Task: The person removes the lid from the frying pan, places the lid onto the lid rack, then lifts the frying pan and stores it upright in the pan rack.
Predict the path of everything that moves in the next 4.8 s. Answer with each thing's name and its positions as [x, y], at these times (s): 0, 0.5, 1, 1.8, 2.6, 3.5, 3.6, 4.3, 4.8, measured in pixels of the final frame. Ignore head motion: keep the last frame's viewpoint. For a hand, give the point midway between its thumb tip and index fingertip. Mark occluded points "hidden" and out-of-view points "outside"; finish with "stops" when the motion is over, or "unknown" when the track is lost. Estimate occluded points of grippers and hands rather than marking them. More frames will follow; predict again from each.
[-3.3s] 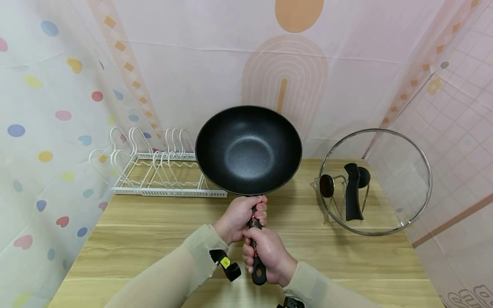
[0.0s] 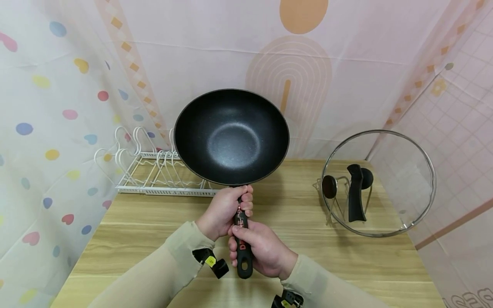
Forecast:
black frying pan: [232, 140] [226, 141] [223, 141] [218, 141] [209, 141] [200, 141] [198, 141] [186, 139] [180, 138]
left hand: [238, 189] [233, 188] [230, 189] [225, 189] [216, 190] [208, 190] [207, 190] [199, 188] [193, 187]
right hand: [219, 230] [215, 230] [212, 230] [205, 230] [195, 233] [187, 233] [186, 233] [177, 232] [174, 233]

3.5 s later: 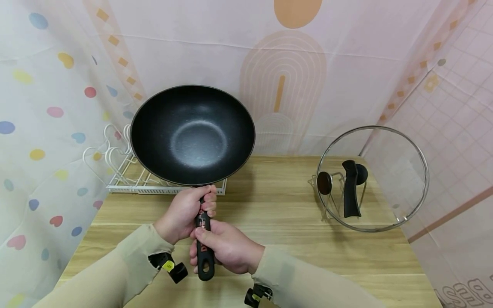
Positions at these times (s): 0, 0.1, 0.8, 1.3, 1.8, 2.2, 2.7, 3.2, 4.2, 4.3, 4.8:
black frying pan: [193, 139] [192, 139] [179, 137] [173, 135] [170, 133] [165, 132] [159, 131] [154, 129] [140, 130] [139, 131] [135, 131]
left hand: [203, 189] [201, 189] [193, 187] [188, 186] [184, 185] [182, 183] [182, 181] [179, 181] [176, 182] stops
right hand: [182, 234] [181, 234] [171, 233] [168, 234] [167, 232] [166, 229] stops

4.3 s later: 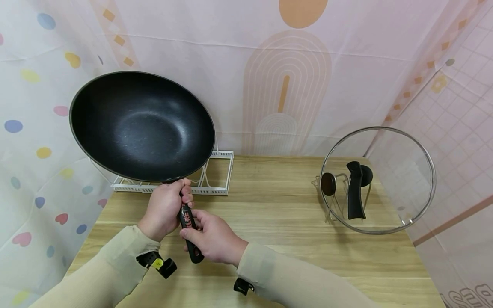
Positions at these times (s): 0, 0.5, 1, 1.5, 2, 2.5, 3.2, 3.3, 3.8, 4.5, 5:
black frying pan: [143, 130] [140, 130] [136, 129] [135, 127] [135, 126] [137, 124] [136, 123] [136, 123] [139, 122] [145, 122] [149, 123]

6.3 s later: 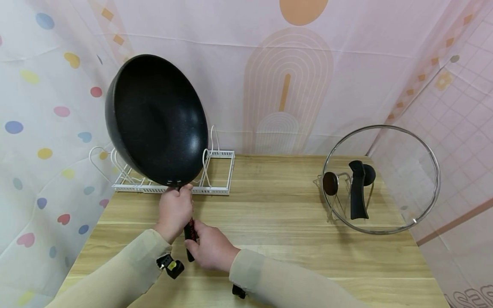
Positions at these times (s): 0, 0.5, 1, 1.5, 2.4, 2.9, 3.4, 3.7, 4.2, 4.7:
black frying pan: [157, 124] [160, 125] [163, 126] [166, 128] [171, 131] [174, 133] [176, 136] [177, 137] [179, 140] [181, 143]
left hand: [180, 186] [181, 186] [182, 187] [184, 188] [186, 189] [186, 190] [187, 191] [188, 192] [188, 194] [189, 196]

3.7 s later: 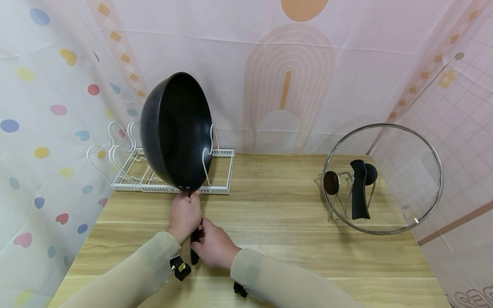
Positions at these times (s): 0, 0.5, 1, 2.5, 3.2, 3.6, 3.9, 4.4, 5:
black frying pan: [176, 136] [178, 139] [180, 142] [184, 148] stops
left hand: [188, 191] [188, 193] [189, 195] [189, 201] stops

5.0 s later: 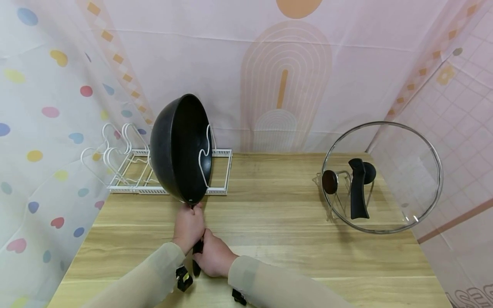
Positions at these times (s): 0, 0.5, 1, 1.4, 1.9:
right hand: [187, 243] [189, 242] [205, 225] [225, 212] [246, 205]

